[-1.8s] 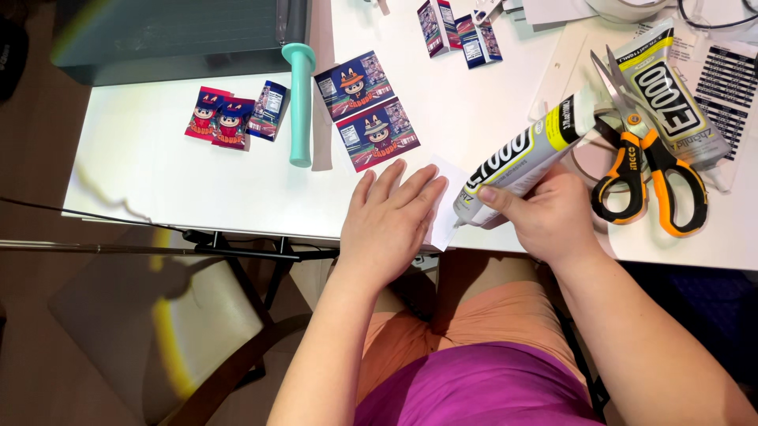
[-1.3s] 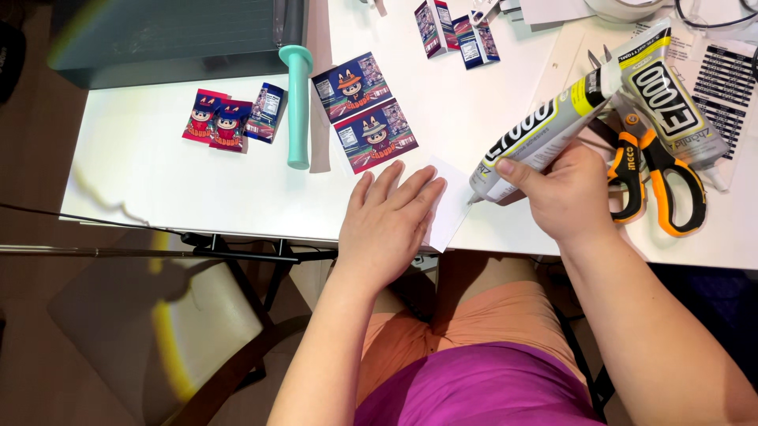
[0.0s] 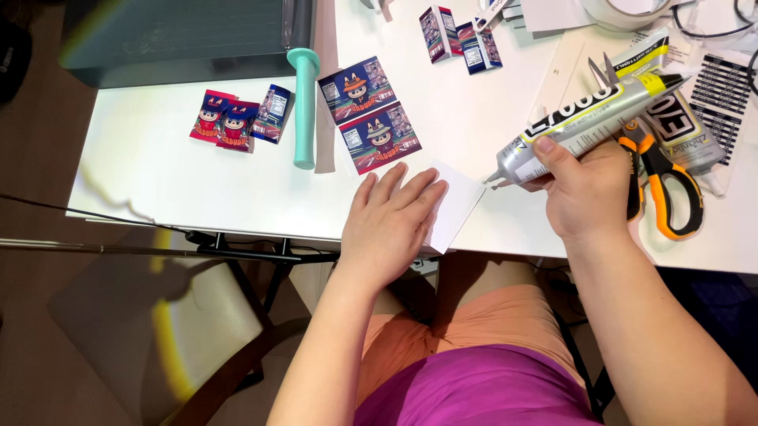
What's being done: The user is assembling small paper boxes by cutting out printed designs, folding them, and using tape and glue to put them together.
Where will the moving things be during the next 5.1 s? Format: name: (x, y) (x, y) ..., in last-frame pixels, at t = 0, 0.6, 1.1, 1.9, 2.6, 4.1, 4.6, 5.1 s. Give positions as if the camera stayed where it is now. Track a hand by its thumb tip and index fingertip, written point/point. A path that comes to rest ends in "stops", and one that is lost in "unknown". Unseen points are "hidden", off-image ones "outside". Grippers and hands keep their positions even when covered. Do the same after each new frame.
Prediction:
E7000 glue tube: (580, 125) (559, 119) (587, 118) (593, 121) (569, 135) (664, 75) (736, 23) (736, 56)
left hand: (430, 215)/(441, 185) (429, 214)/(441, 184) (429, 213)/(441, 184) (429, 213)/(439, 186) (438, 218)/(438, 186) (426, 214)/(439, 187) (428, 218)/(440, 200) (488, 247)/(482, 182)
right hand: (539, 139)/(545, 132) (518, 142)/(525, 130) (527, 153)/(541, 110) (508, 158)/(532, 118) (521, 164)/(520, 133) (644, 89)/(619, 47) outside (740, 31)/outside

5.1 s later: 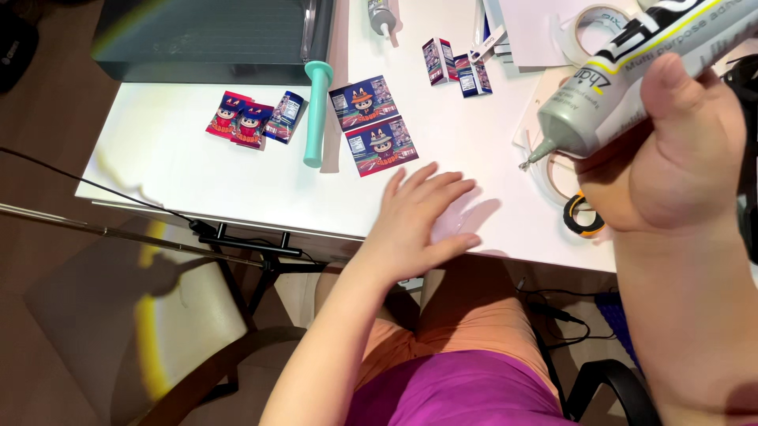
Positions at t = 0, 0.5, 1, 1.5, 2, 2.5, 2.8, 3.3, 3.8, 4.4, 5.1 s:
E7000 glue tube: (640, 65) (643, 78) (545, 180) (521, 168) (539, 195) stops
left hand: (475, 243)/(472, 187) (391, 191)/(408, 188) (339, 272)/(351, 271) (322, 301)/(333, 300) (344, 369)/(350, 289) (478, 415)/(455, 342) (508, 399)/(514, 367) (397, 285)/(401, 276) (399, 282)/(407, 274) (452, 297)/(457, 281) (450, 290)/(439, 266)
right hand: (660, 62)/(630, 9) (632, 96)/(615, 65) (544, 193)/(540, 161) (501, 209)/(518, 163) (407, 391)/(391, 321) (385, 308)/(365, 286) (561, 258)/(542, 210) (563, 169)/(577, 165) (573, 158)/(573, 160) (552, 213)/(548, 208) (486, 309)/(470, 304)

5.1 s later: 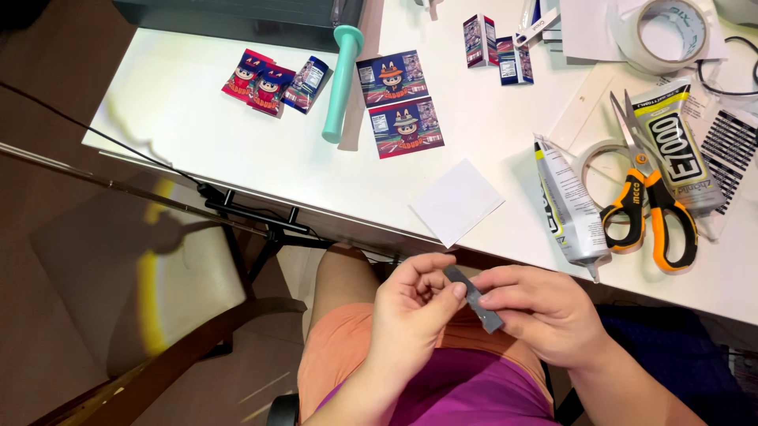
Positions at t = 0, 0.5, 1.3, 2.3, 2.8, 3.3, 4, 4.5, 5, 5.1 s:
E7000 glue tube: (572, 204) (572, 204) (572, 204) (572, 204) (572, 204) (572, 204) (572, 204) (572, 204) (561, 190) (555, 182)
printed paper card with white back: (457, 202) (457, 202) (457, 202) (457, 202) (541, 131) (538, 128) (513, 139) (487, 165) stops
small dark flat strip: (474, 298) (471, 283) (468, 282) (480, 287) (469, 284) (442, 251) (439, 228) (465, 195) stops
left hand: (462, 288)/(452, 261) (465, 297)/(461, 275) (455, 283)/(453, 277) (462, 284)/(468, 284) (455, 282)/(456, 277) (425, 251)/(425, 249) (428, 229)/(426, 226) (463, 183)/(452, 187) (452, 184)/(446, 188) (448, 185)/(443, 187)
right hand: (497, 313)/(481, 305) (481, 297)/(489, 257) (501, 285)/(486, 266) (496, 284)/(492, 297) (575, 262)/(573, 239) (599, 120)/(589, 125) (513, 206)/(494, 194) (473, 238)/(470, 232) (548, 237)/(592, 191) (566, 227)/(588, 188)

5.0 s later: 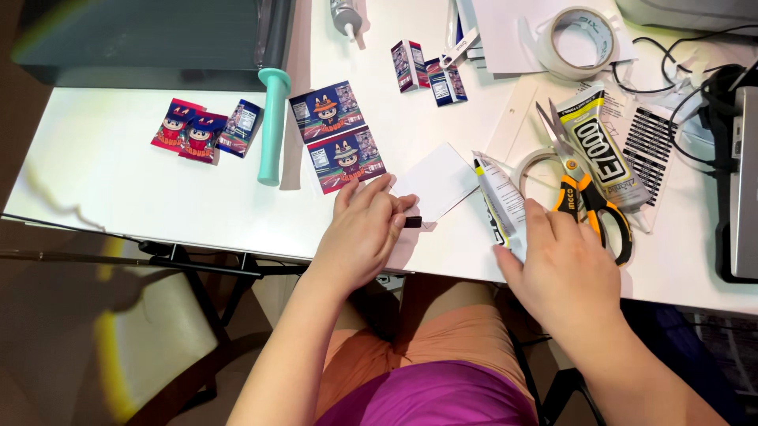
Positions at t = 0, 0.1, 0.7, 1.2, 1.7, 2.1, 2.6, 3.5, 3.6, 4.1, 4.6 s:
E7000 glue tube: (503, 206) (497, 200) (494, 199) (485, 201) (473, 207) (467, 211) (531, 222) (625, 219) (626, 219) (647, 215) (668, 197)
small dark flat strip: (411, 221) (408, 223) (396, 229) (397, 232) (385, 242) (378, 252) stops
left hand: (399, 215)/(394, 217) (394, 216)/(391, 217) (383, 224)/(384, 221) (385, 228)/(388, 222) (372, 238)/(374, 235) (364, 246)/(369, 243) (364, 248)/(371, 242) (364, 248)/(369, 248) (364, 248)/(370, 247) (363, 247)/(375, 245) (364, 246)/(376, 245)
right hand: (500, 252)/(533, 203) (514, 241)/(529, 201) (522, 220)/(517, 194) (515, 219)/(508, 195) (506, 237)/(496, 215) (495, 248)/(482, 234) (541, 225)/(543, 192) (679, 240)/(665, 195) (674, 239)/(654, 203) (646, 228)/(655, 184) (677, 188)/(669, 175)

